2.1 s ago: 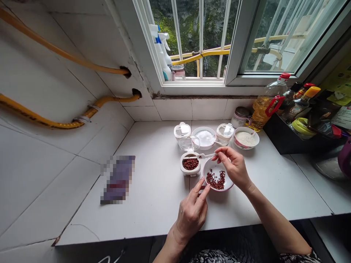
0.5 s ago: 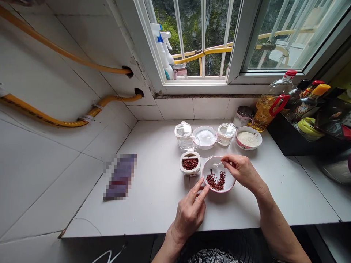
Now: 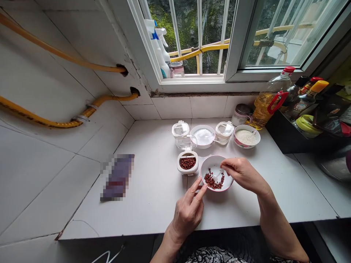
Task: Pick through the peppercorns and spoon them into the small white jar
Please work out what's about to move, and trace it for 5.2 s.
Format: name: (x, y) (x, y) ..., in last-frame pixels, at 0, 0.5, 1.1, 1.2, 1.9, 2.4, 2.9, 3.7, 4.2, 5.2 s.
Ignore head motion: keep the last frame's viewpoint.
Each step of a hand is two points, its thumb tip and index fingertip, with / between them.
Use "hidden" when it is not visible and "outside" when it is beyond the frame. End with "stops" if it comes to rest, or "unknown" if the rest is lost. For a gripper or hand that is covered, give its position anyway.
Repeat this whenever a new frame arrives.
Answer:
small white plastic spoon: (218, 175) (218, 170) (194, 159) (195, 158) (213, 172) (211, 176) (213, 170) (214, 157) (215, 173) (206, 154)
right hand: (224, 165)/(222, 173) (225, 158)/(224, 165) (207, 161)/(200, 162) (211, 161)/(203, 161) (220, 163)/(218, 171) (217, 165)/(217, 173) (220, 160)/(220, 165) (224, 154)/(219, 157) (221, 163)/(220, 172) (216, 149)/(213, 152)

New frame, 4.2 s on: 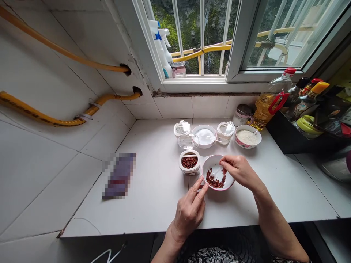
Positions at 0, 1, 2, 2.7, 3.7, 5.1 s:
small white plastic spoon: (216, 172) (207, 153) (214, 168) (213, 158) (223, 170) (197, 157)
right hand: (222, 162)/(221, 171) (218, 149)/(214, 151) (220, 160)/(218, 168) (222, 149)/(220, 152) (226, 163)/(225, 171) (208, 159)/(201, 158)

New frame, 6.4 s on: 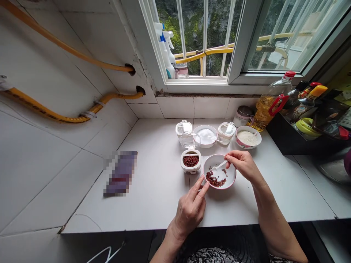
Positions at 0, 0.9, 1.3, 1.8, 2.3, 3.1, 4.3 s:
small white plastic spoon: (219, 166) (199, 156) (218, 163) (217, 164) (218, 164) (202, 154) (220, 166)
right hand: (225, 156)/(224, 162) (212, 158)/(205, 159) (225, 156)/(222, 161) (224, 155)/(222, 161) (225, 153)/(223, 158) (216, 157)/(209, 157) (226, 156)/(224, 163)

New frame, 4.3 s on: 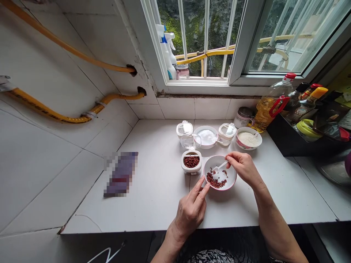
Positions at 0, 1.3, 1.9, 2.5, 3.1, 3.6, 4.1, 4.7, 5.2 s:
small white plastic spoon: (220, 167) (219, 158) (216, 168) (216, 161) (208, 154) (218, 171) (218, 169) (220, 168) (220, 166)
right hand: (226, 157)/(225, 164) (227, 153)/(222, 156) (222, 158)/(221, 165) (223, 150)/(222, 154) (220, 155)/(214, 156) (222, 163)/(221, 171) (223, 160)/(222, 167) (225, 157)/(223, 162) (225, 156)/(224, 160)

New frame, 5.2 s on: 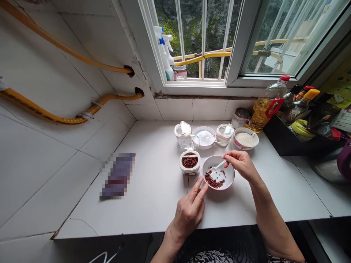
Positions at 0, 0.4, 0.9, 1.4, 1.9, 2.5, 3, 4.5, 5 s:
small white plastic spoon: (218, 166) (218, 166) (218, 164) (200, 157) (221, 172) (217, 166) (213, 170) (215, 163) (218, 170)
right hand: (223, 156)/(222, 160) (223, 155)/(222, 162) (224, 153)/(223, 158) (212, 157)/(206, 158) (223, 163)/(221, 170) (222, 157)/(220, 164) (219, 160)/(218, 167) (223, 156)/(219, 159) (221, 162)/(219, 168)

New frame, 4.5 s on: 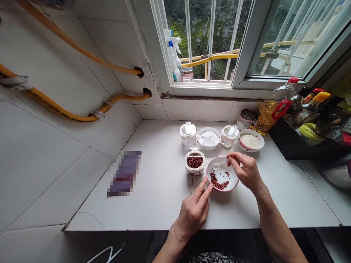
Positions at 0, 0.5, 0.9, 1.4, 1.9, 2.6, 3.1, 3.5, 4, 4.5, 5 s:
small white plastic spoon: (220, 164) (222, 171) (217, 176) (220, 169) (216, 156) (228, 173) (224, 171) (223, 167) (204, 158) (223, 171) (223, 168)
right hand: (228, 157)/(224, 160) (225, 163)/(223, 170) (222, 165)/(221, 173) (226, 158)/(225, 163) (227, 149)/(224, 152) (231, 165)/(230, 172) (228, 161)/(228, 169) (229, 157)/(228, 162) (217, 160)/(210, 161) (226, 163)/(224, 170) (229, 159)/(227, 166)

